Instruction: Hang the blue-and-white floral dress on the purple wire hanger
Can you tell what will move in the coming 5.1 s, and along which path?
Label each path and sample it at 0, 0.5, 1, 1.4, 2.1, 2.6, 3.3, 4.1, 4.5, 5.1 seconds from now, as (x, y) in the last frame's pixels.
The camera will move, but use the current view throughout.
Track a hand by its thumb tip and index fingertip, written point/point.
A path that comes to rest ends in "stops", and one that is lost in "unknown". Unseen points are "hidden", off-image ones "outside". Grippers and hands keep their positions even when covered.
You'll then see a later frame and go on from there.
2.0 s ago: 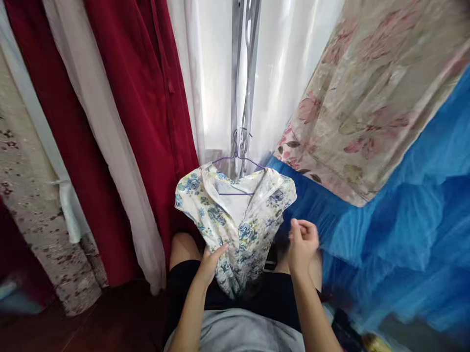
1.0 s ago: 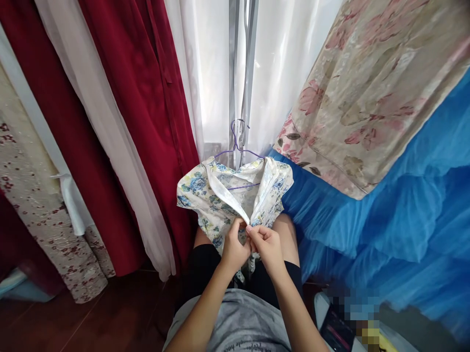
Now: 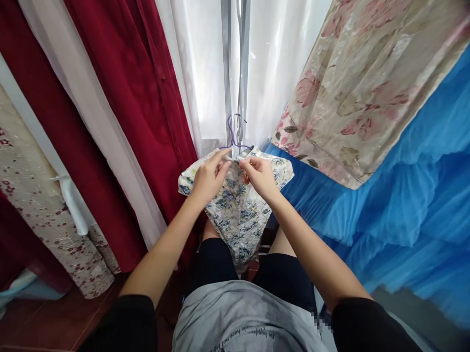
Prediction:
blue-and-white floral dress: (237, 203) (229, 203) (255, 224) (264, 231) (275, 246) (247, 216) (234, 204) (249, 197) (237, 233) (186, 257)
purple wire hanger: (234, 150) (234, 150) (234, 150) (234, 150) (234, 150) (234, 150) (228, 153) (231, 150) (175, 166) (184, 201)
left hand: (230, 168)/(231, 161) (177, 148)/(178, 158) (225, 200)/(226, 204) (271, 199)/(272, 199) (243, 257)/(230, 256) (227, 225)/(222, 238) (186, 174)/(188, 175) (216, 154)/(214, 152) (182, 155)/(188, 172) (213, 140)/(225, 184)
right hand: (240, 161)/(242, 171) (232, 190)/(237, 198) (277, 209)/(277, 219) (264, 224)/(257, 230) (310, 224)/(307, 222) (259, 159)/(261, 160) (249, 156)/(252, 160) (287, 152)/(284, 156) (228, 210)/(230, 211) (255, 181)/(263, 193)

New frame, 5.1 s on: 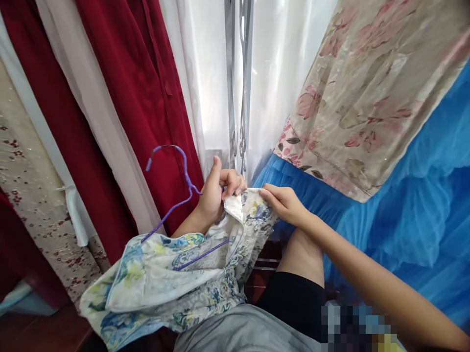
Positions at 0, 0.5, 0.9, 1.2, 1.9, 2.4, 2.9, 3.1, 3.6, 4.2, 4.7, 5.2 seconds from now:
blue-and-white floral dress: (187, 274) (223, 257) (253, 218) (244, 223) (241, 221) (241, 222) (250, 224) (251, 214) (249, 212) (256, 211) (251, 216) (247, 209)
purple wire hanger: (187, 213) (218, 201) (233, 179) (247, 157) (253, 163) stops
left hand: (218, 152)/(229, 196) (250, 148)/(256, 170) unknown
right hand: (260, 192)/(267, 204) (302, 193)/(301, 204) (332, 165)/(328, 174) (309, 165)/(304, 172) (260, 224)/(262, 238) (257, 227)/(260, 235) (262, 235)/(266, 247) (260, 235)/(263, 246) (263, 210)/(259, 219) (255, 168)/(254, 173) (256, 177)/(260, 183) (250, 179)/(257, 185)

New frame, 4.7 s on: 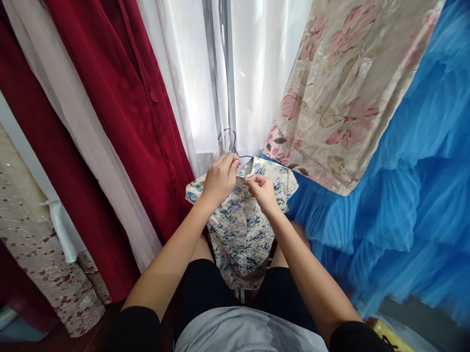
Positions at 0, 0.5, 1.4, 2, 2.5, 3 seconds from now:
blue-and-white floral dress: (241, 217) (237, 211) (256, 252) (246, 287) (268, 273) (230, 217)
left hand: (238, 165)/(242, 166) (215, 153)/(217, 154) (243, 222)/(245, 225) (250, 270)/(252, 257) (219, 271)/(210, 273) (190, 196)/(192, 194)
right hand: (244, 178)/(248, 185) (239, 181)/(245, 187) (306, 215)/(302, 223) (259, 296)/(249, 282) (296, 242)/(309, 241) (255, 185)/(258, 190)

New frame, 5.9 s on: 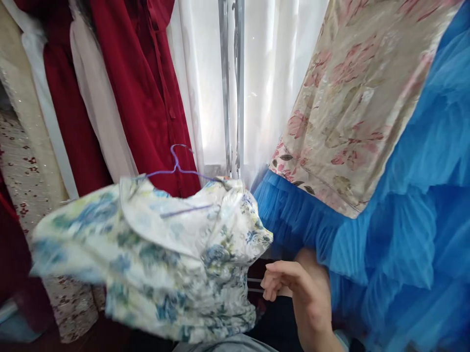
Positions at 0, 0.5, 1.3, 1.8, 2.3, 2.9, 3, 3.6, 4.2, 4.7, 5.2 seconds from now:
blue-and-white floral dress: hidden (229, 241) (228, 228) (229, 227) (231, 227) (229, 228) (229, 226) (232, 228) (242, 248) (247, 268) (274, 276)
right hand: (309, 300)/(265, 268) (280, 284)/(262, 299) (238, 236)/(242, 243) (244, 249)/(251, 259) (234, 251)/(240, 263) (236, 184)/(239, 186) (236, 185)/(239, 188) (236, 209)/(243, 215) (259, 236)/(262, 244) (254, 254)/(251, 259) (295, 249)/(289, 241)

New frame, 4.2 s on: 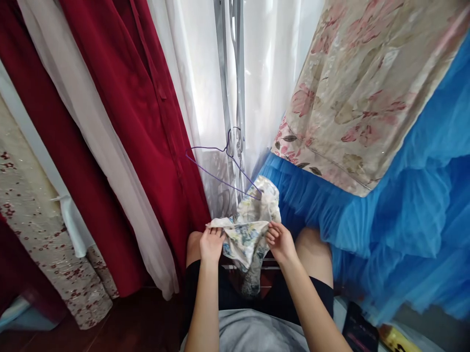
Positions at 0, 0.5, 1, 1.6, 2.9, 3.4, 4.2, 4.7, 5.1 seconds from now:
blue-and-white floral dress: (250, 235) (259, 255) (286, 260) (245, 229) (253, 210) (170, 270) (247, 215) (243, 221) (238, 222)
purple wire hanger: (224, 167) (224, 167) (224, 167) (224, 167) (231, 156) (162, 208) (240, 156) (245, 166) (245, 166)
left hand: (210, 223)/(211, 224) (262, 226)/(264, 215) (253, 271)/(244, 275) (211, 227)/(208, 234) (214, 171)/(211, 170) (193, 165)/(203, 177) (221, 218)/(217, 211) (227, 250)/(225, 244) (226, 255)/(225, 247)
right hand: (267, 222)/(270, 229) (265, 241)/(261, 245) (309, 233)/(300, 225) (252, 167)/(254, 169) (284, 146)/(282, 151) (242, 187)/(238, 187) (296, 162)/(293, 168) (281, 228)/(280, 230) (255, 228)/(255, 240)

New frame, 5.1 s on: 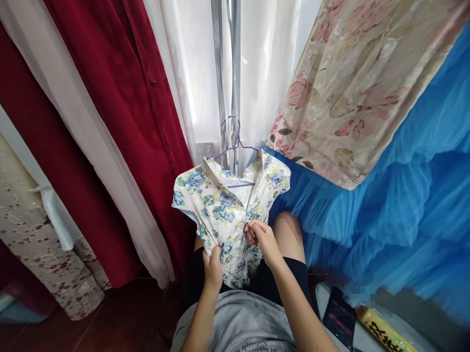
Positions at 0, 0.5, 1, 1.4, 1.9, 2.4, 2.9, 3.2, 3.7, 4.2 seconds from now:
blue-and-white floral dress: (231, 213) (228, 214) (244, 209) (237, 204) (242, 205) (238, 197) (255, 214) (265, 228) (278, 271) (282, 264)
left hand: (219, 246)/(217, 238) (221, 246)/(223, 238) (237, 236)/(234, 231) (249, 237)/(256, 233) (240, 182)/(243, 176) (188, 140)/(191, 149) unknown
right hand: (248, 220)/(247, 231) (241, 223)/(244, 228) (246, 235)/(248, 241) (250, 183)/(253, 187) (249, 166)/(255, 172) (236, 183)/(243, 188) (276, 208)/(281, 218) (279, 215)/(276, 218) (279, 239)/(276, 245) (319, 250)/(308, 231)

